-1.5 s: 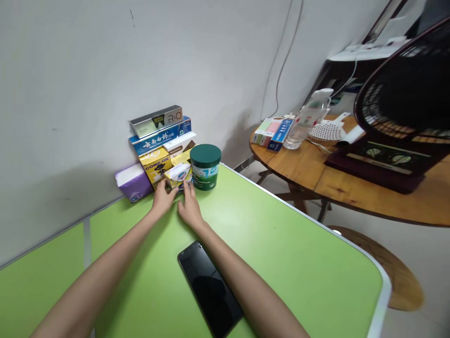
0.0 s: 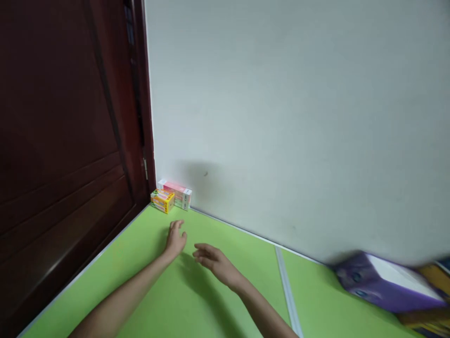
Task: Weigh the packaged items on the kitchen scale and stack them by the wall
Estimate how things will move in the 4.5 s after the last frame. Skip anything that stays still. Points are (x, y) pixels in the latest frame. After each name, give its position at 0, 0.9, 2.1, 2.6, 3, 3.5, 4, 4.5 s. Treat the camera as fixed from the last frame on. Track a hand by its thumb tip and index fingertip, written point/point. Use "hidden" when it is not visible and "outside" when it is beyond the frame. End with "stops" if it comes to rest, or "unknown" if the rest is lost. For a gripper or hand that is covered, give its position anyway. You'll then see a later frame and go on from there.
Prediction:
orange-yellow soap pack: (162, 200) (176, 229) outside outside outside outside stops
left hand: (184, 233)/(184, 221) (180, 245)/(166, 221) unknown
right hand: (197, 259)/(193, 247) (176, 253)/(188, 223) outside outside outside outside (227, 313)/(214, 280) (184, 206)/(189, 194)

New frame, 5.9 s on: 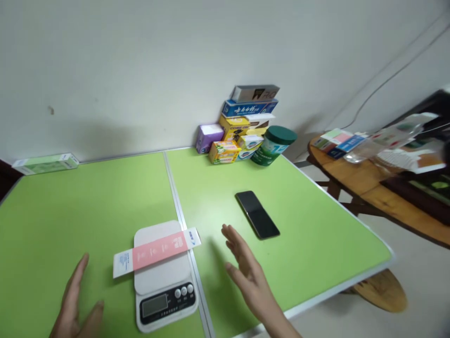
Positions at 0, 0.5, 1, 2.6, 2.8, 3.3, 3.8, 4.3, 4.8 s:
pink toothpaste box: (157, 252) (157, 251) (218, 179) (249, 112) stops
light green toothpaste box: (46, 164) (46, 164) (46, 164) (46, 164) (46, 164) (54, 170) (79, 169) (147, 222) (155, 241)
right hand: (225, 261)/(228, 229) (204, 252)/(190, 225) (258, 179)/(254, 160) (109, 243)/(94, 232) (81, 237)/(71, 228) (70, 171)/(77, 161) (97, 169)/(92, 160) (190, 237)/(184, 207) (210, 240)/(205, 220)

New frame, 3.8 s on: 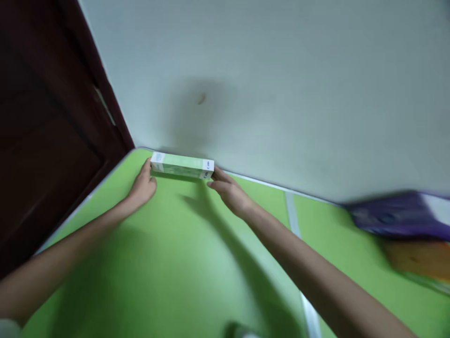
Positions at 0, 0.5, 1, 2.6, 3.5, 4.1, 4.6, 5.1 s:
light green toothpaste box: (182, 166) outside outside hidden hidden hidden hidden outside
left hand: (154, 177)/(155, 154) outside outside/(192, 312) outside unknown

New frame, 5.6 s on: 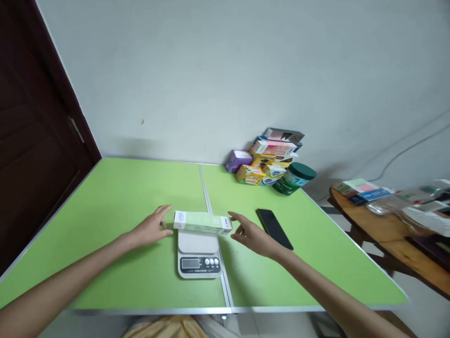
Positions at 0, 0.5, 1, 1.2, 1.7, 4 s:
light green toothpaste box: (202, 223) (201, 224) (174, 191) (149, 167) (130, 155) (126, 153)
left hand: (173, 231)/(173, 205) (176, 236)/(181, 214) (160, 207)/(163, 196) (148, 177)/(147, 168) (120, 154)/(125, 148) (268, 148)/(265, 140)
right hand: (233, 233)/(227, 214) (226, 234)/(220, 217) (179, 180)/(177, 174) (146, 158)/(142, 151) (138, 153)/(138, 150) (303, 153)/(310, 141)

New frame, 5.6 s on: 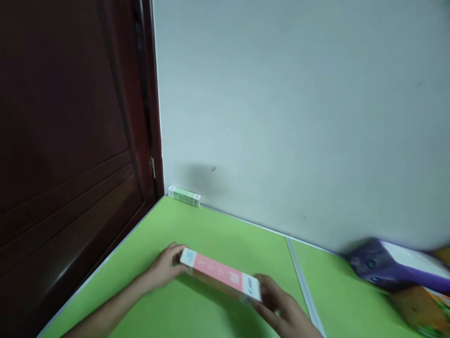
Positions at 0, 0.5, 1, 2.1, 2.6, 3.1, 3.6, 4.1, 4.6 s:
pink toothpaste box: (219, 275) (180, 202) (183, 202) (179, 199) stops
left hand: (186, 271)/(192, 258) (168, 199)/(170, 193) (171, 199)/(171, 191) unknown
right hand: (241, 282)/(236, 273) (195, 210)/(197, 205) (196, 209)/(201, 200) unknown

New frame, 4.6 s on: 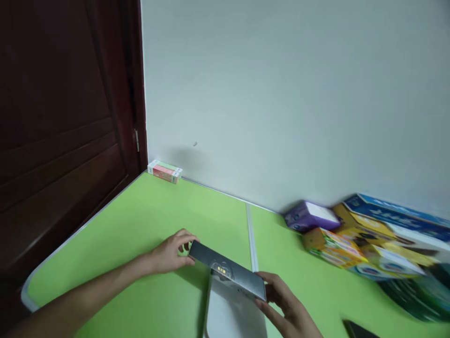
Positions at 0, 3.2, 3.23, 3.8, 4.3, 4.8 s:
black and silver toothpaste box: (227, 271) (162, 158) stops
blue toothpaste box: (397, 216) (350, 202) (354, 205) (227, 284) (224, 285) (212, 276)
right hand: (256, 294)/(251, 278) outside outside outside outside outside

